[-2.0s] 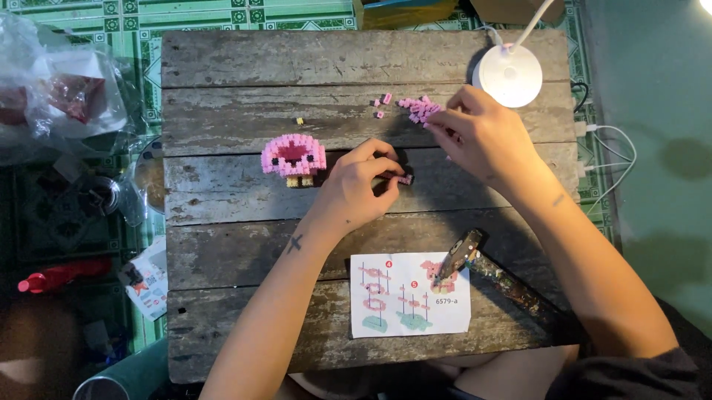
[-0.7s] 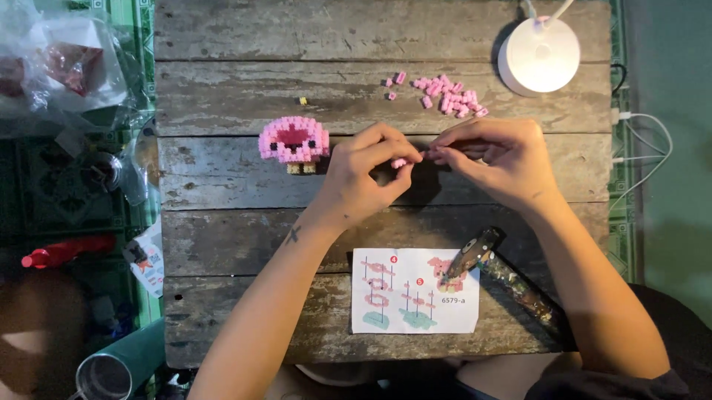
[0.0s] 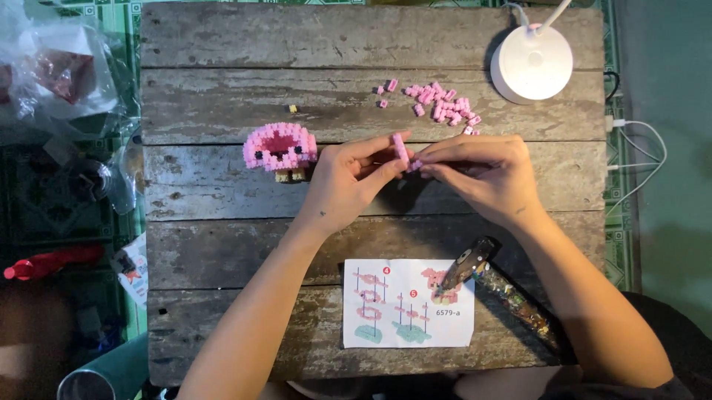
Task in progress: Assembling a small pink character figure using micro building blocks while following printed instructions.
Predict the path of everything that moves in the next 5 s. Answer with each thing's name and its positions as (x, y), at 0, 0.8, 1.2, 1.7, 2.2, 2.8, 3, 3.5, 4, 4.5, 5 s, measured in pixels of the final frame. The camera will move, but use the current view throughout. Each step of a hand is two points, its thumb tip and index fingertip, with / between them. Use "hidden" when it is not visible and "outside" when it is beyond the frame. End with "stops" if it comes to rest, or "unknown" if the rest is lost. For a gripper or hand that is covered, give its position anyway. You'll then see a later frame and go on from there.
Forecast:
pink micro-block strip assembly: (400, 149) (404, 153) (414, 183) (412, 191) (411, 185) (401, 180) (402, 180) (396, 179) stops
tiny pink square brick: (383, 103) (383, 103) (383, 103) (378, 108) (425, 175) (423, 176) (423, 177) (418, 171) (415, 171) hidden hidden
left hand: (402, 163)/(407, 137) (404, 164)/(407, 135) (408, 188)/(416, 177) (402, 203)/(412, 184) (399, 196)/(409, 182) (391, 182)/(402, 176) (393, 183)/(402, 174) (396, 181)/(403, 176) stops
right hand: (423, 165)/(424, 165) (424, 170)/(419, 164) (437, 165)/(435, 156) (387, 110)/(386, 101) (438, 178)/(431, 168) (441, 186)/(432, 179) (436, 185)/(433, 179) (427, 172)/(430, 171) (425, 171)/(428, 170) (429, 176)/(424, 173) (430, 173)/(426, 170)

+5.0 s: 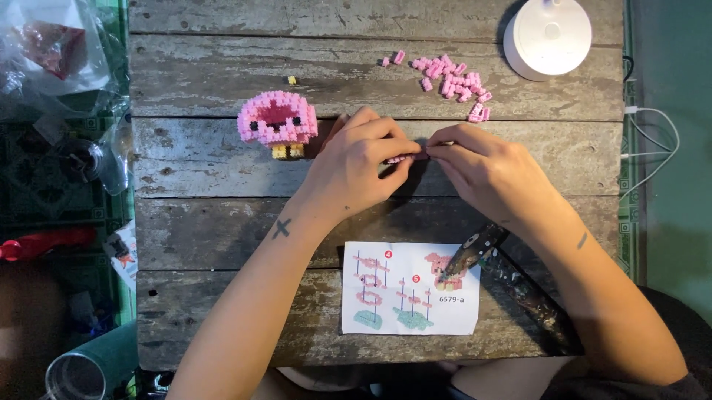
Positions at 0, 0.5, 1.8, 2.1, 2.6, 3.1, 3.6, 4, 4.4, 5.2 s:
small pink brick: hidden (476, 112) (422, 163) (422, 164) hidden hidden hidden hidden hidden hidden
right hand: (444, 154)/(440, 150) (489, 112)/(484, 103) (435, 168)/(434, 165) (435, 170)/(433, 166) (434, 168)/(428, 166) (436, 170)/(429, 165) (466, 139)/(448, 133) (478, 135)/(471, 123) (482, 136)/(475, 126) (470, 105)/(467, 100)

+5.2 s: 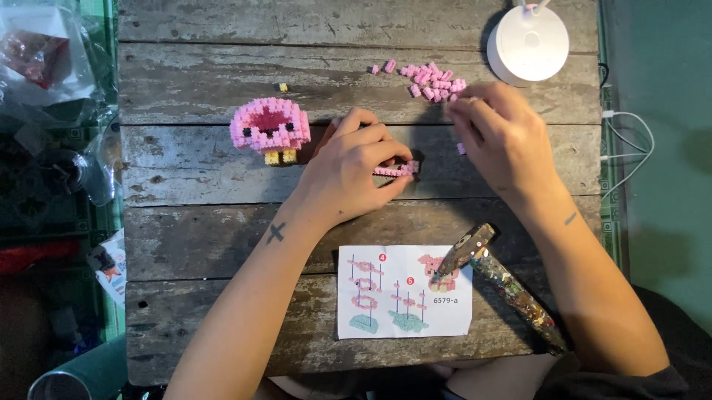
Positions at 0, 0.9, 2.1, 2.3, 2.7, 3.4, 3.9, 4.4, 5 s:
small pink brick: hidden (448, 95) (415, 166) (416, 165) (417, 167) hidden hidden hidden hidden
right hand: (457, 112)/(454, 107) (458, 105)/(456, 96) (428, 164)/(431, 165) (428, 164)/(431, 166) (429, 165)/(431, 164) (448, 151)/(450, 147) (450, 157)/(442, 148) (446, 156)/(441, 147) (444, 158)/(439, 152)

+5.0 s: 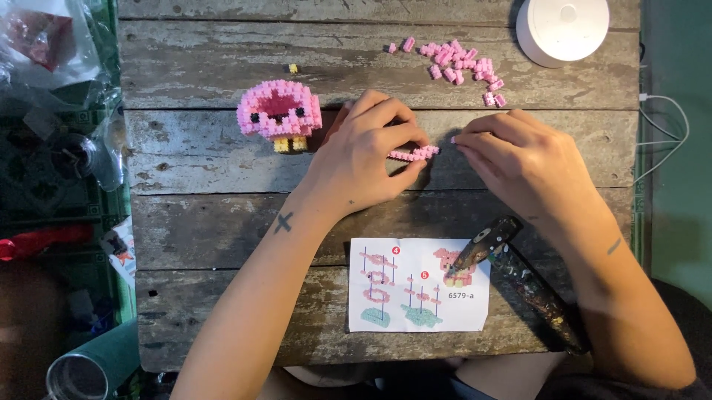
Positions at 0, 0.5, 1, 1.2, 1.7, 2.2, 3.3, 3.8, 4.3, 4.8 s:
pink micro-block strip assembly: (413, 154) (414, 154) (413, 155) (412, 155) (413, 155) (412, 154) (422, 154) (420, 131) (423, 113) (433, 124)
small pink brick: (453, 140) (452, 143) (440, 150) (440, 150) (438, 148) (437, 149) hidden hidden hidden hidden
left hand: (418, 160)/(419, 145) (419, 159)/(420, 145) (417, 160)/(421, 145) (417, 161)/(419, 146) (418, 158)/(419, 146) (417, 160)/(420, 146) (421, 158)/(425, 147) (419, 132)/(432, 127) (423, 122)/(432, 102) (439, 138)/(435, 118)
right hand: (466, 144)/(461, 137) (466, 150)/(461, 144) (457, 160)/(454, 154) (457, 160)/(455, 152) (453, 159)/(449, 150) (452, 163)/(449, 154) (483, 114)/(484, 103) (472, 71)/(472, 63) (460, 89)/(459, 80) (451, 130)/(455, 118)

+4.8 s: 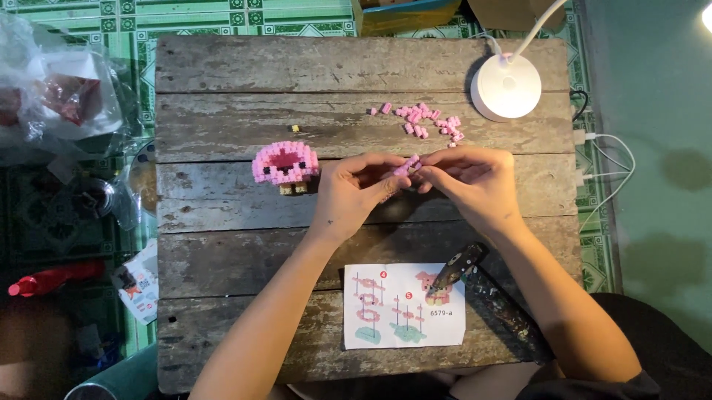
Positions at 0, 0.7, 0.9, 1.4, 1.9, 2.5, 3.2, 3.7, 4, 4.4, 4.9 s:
pink micro-block strip assembly: (407, 167) (408, 169) (408, 169) (409, 170) (409, 192) (411, 192) (401, 190) (408, 185) stops
small pink brick: hidden hidden hidden hidden (455, 175) (450, 176) (448, 178) (427, 177) (424, 177) (419, 178) (418, 179)
left hand: (412, 178)/(409, 162) (413, 187)/(407, 161) (413, 187)/(407, 162) (411, 182)/(410, 165) (403, 195)/(412, 187) (406, 193)/(414, 188) (406, 190)/(408, 188) (409, 192)/(410, 189) (411, 194)/(413, 189) (411, 198)/(413, 177) (411, 198)/(413, 179)
right hand: (422, 171)/(425, 161) (423, 169)/(425, 158) (422, 169)/(423, 158) (417, 172)/(422, 155) (466, 184)/(458, 167) (457, 179)/(453, 171) (454, 187)/(444, 172) (437, 185)/(436, 182) (433, 183)/(436, 183) (430, 184)/(431, 183) (429, 185)/(430, 185)

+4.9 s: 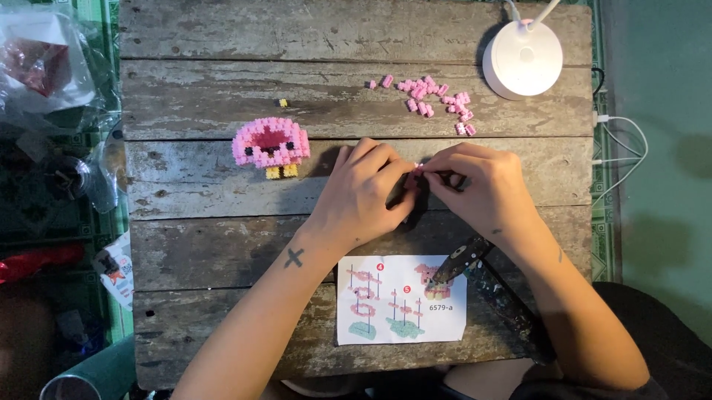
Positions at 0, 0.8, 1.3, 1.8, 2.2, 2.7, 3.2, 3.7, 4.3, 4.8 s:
tiny pink square brick: (372, 83) (372, 83) (372, 83) (372, 83) (372, 83) (380, 81) (438, 165) (434, 168) stops
right hand: (432, 173)/(434, 173) (432, 175)/(431, 173) (434, 176)/(433, 173) (432, 179)/(432, 175) (420, 130)/(419, 122) (388, 101)/(377, 94) (460, 176)/(458, 163) (444, 173)/(443, 164) (442, 173)/(445, 176) (440, 173)/(443, 176)

